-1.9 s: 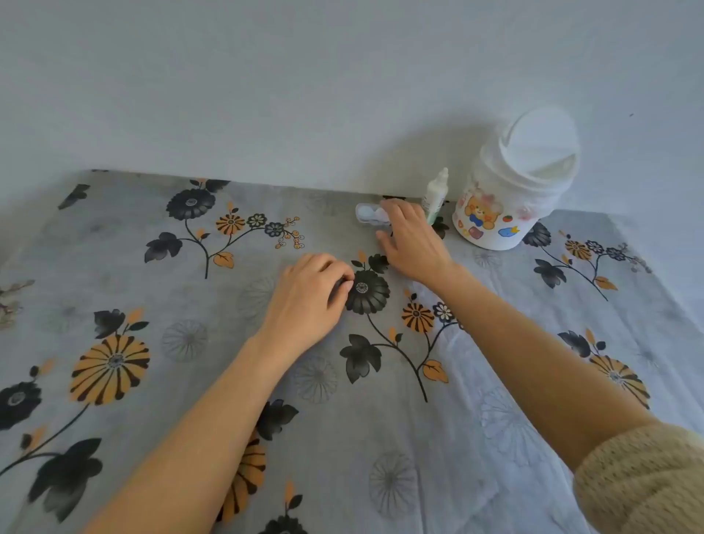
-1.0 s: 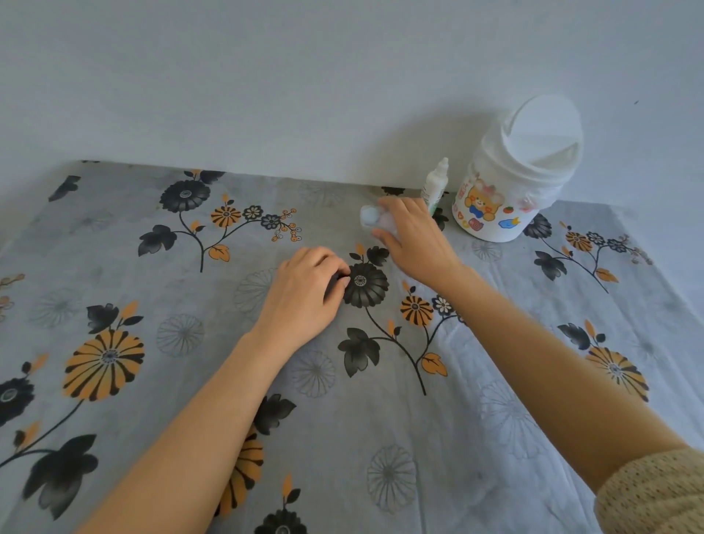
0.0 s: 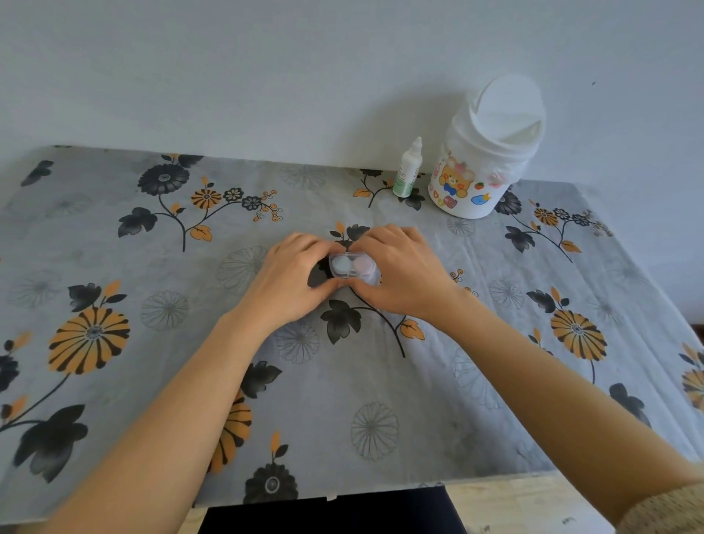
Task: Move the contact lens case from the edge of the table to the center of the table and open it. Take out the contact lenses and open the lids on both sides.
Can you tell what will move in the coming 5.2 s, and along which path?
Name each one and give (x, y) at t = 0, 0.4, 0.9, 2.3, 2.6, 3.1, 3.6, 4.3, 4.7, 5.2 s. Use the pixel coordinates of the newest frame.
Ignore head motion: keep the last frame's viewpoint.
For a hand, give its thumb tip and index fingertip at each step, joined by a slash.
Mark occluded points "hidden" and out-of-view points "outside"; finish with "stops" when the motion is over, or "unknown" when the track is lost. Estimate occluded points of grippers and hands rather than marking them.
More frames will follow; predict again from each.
clear plastic hinged box: (353, 265) (345, 268) (343, 267) (347, 254) (350, 253) (349, 225) (352, 204) (351, 197) stops
twin-well contact lens case: hidden hidden hidden (351, 266) (352, 264) (366, 238) (365, 258) (363, 261) (357, 277) (355, 288)
pale pink lens case lid: hidden hidden hidden hidden (362, 265) (368, 262) (374, 259) (373, 261) (368, 276) (366, 287)
light blue lens case lid: hidden hidden hidden (342, 264) (342, 262) (356, 236) (354, 255) (353, 259) (347, 275) (345, 286)
left hand: (346, 278)/(340, 249) (347, 279)/(338, 250) (351, 278)/(340, 250) (345, 280)/(336, 237) (345, 279)/(336, 234) (345, 248)/(334, 207) (347, 221)/(336, 184) (345, 226)/(342, 206) (354, 280)/(352, 257) (346, 293)/(347, 272)
right hand: (351, 278)/(356, 255) (347, 277)/(369, 267) (344, 274)/(369, 266) (354, 263)/(356, 246) (358, 267)/(357, 256) (371, 247)/(373, 231) (370, 262)/(369, 247) (365, 265)/(373, 246) (360, 283)/(368, 270) (350, 299)/(371, 281)

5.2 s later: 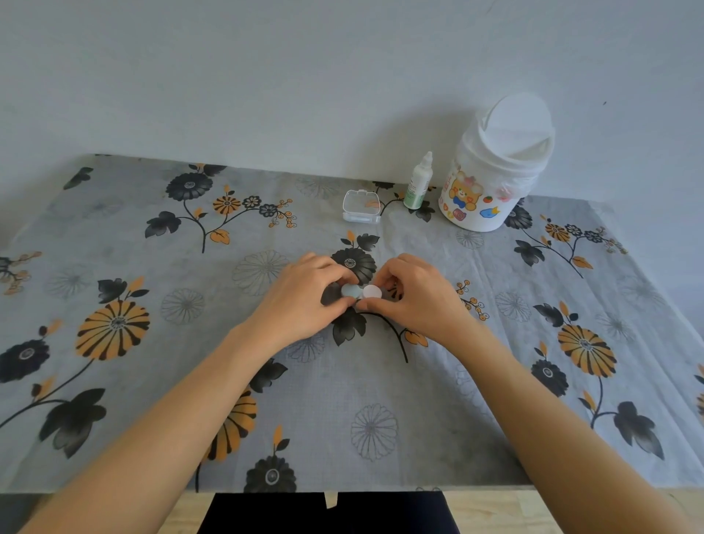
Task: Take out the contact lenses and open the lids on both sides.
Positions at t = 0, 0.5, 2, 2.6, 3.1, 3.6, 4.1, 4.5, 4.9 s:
pale pink lens case lid: (372, 292) (371, 290) (371, 291) (372, 290) (372, 290) (389, 248) (374, 255) stops
right hand: (356, 302)/(378, 287) (365, 301)/(372, 288) (358, 299)/(372, 283) (363, 298)/(374, 281) (356, 301)/(376, 282) (386, 257)/(387, 238) (374, 258)/(375, 245) (381, 250)/(385, 234) (370, 302)/(373, 280)

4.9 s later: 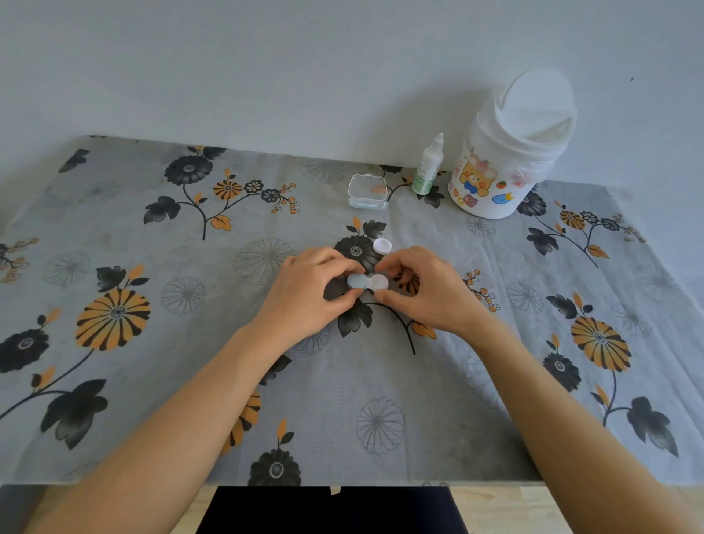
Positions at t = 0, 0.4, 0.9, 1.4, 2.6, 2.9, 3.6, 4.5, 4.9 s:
light blue lens case lid: (357, 281) (357, 280) (361, 282) (363, 280) (359, 283) (359, 282) (359, 281) (357, 241) (357, 244)
left hand: (359, 288)/(361, 269) (364, 294)/(364, 264) (357, 290)/(363, 275) (368, 287)/(358, 270) (364, 297)/(367, 254) (363, 296)/(360, 253) (363, 291)/(372, 259) (357, 245)/(356, 233) (359, 249)/(357, 236)

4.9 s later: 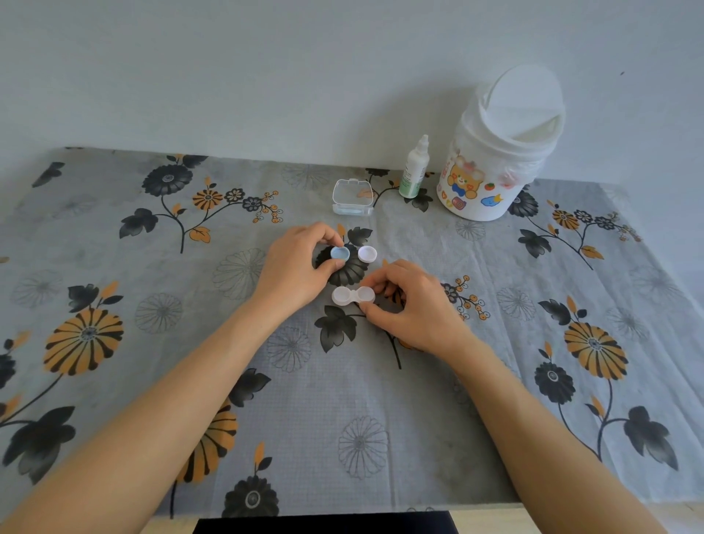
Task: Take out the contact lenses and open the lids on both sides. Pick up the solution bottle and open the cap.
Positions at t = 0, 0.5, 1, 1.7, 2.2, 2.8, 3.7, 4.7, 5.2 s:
small white solution bottle with green label: (415, 170) (415, 170) (415, 170) (415, 168) (417, 172) (384, 231) (368, 273) stops
small white bottle cap: (424, 142) (424, 142) (424, 142) (423, 143) (425, 147) (361, 203) (330, 267) stops
left hand: (342, 258)/(339, 245) (334, 270)/(334, 254) (329, 273)/(332, 259) (324, 270)/(329, 257) (324, 269)/(328, 258) (328, 263)/(327, 249) (330, 268)/(332, 262) (332, 274)/(336, 252) (339, 275)/(336, 243)
right hand: (365, 302)/(365, 290) (364, 302)/(365, 290) (393, 223)/(406, 210) (398, 178)/(426, 164) (402, 183)/(421, 175) (384, 238)/(379, 220) (373, 263)/(361, 272) stops

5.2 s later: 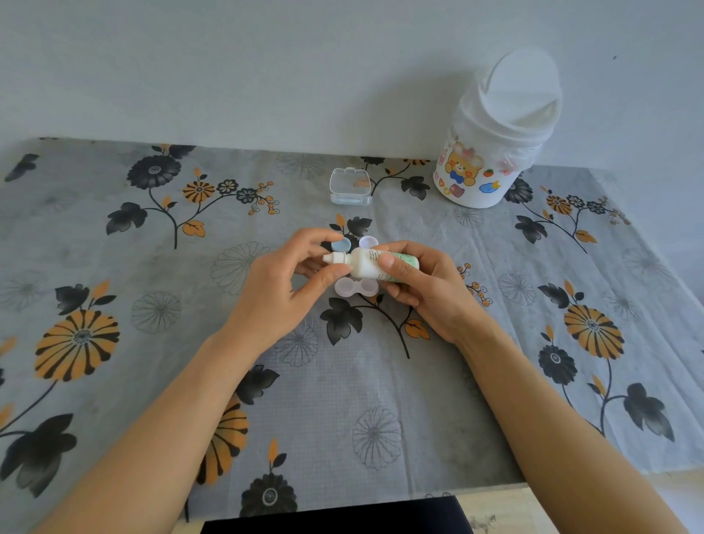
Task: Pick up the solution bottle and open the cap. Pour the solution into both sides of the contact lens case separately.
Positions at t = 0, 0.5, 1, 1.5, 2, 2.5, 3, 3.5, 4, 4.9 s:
small white solution bottle with green label: (380, 264) (380, 264) (389, 253) (396, 245) (406, 236) (409, 237) (400, 243) (399, 243) (400, 242) (409, 239)
small white bottle cap: (334, 259) (330, 256) (311, 256) stops
left hand: (347, 266)/(341, 233) (336, 258)/(338, 252) (312, 259)/(318, 248) (314, 266)/(318, 240) (346, 286)/(341, 271) (349, 295)/(343, 279) stops
right hand: (383, 256)/(368, 259) (383, 256)/(369, 257) (393, 248)/(380, 245) (400, 247)/(392, 240) (414, 245)/(399, 233) (422, 233)/(400, 228) (396, 248)/(398, 228) (392, 248)/(396, 224) (392, 247)/(398, 223) (408, 235)/(404, 224)

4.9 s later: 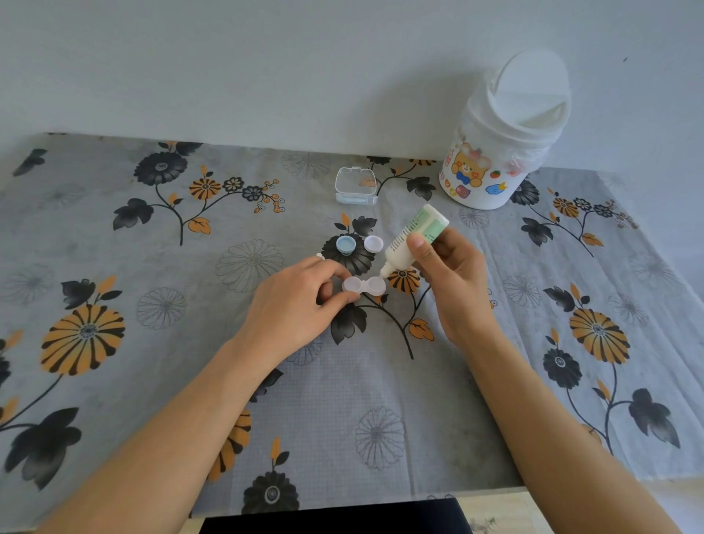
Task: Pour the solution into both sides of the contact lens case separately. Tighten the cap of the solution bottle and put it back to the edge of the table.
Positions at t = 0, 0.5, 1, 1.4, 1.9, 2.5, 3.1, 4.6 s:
small white solution bottle with green label: (415, 239) (396, 236) (379, 241) (380, 242) (382, 241) (403, 232) (429, 224) (422, 238)
small white bottle cap: (319, 255) (319, 255) (319, 255) (319, 255) (319, 255) (319, 255) hidden (388, 220)
left hand: (358, 292)/(350, 281) (357, 292)/(349, 281) (357, 292)/(348, 280) (357, 293)/(349, 281) (357, 293)/(349, 282) (357, 292)/(351, 280) (353, 281)/(346, 272) (390, 223)/(389, 208)
right hand: (414, 236)/(410, 225) (392, 235)/(392, 224) (370, 251)/(380, 230) (370, 252)/(381, 233) (374, 247)/(382, 232) (408, 228)/(395, 230) (430, 229)/(426, 223) (406, 248)/(424, 223)

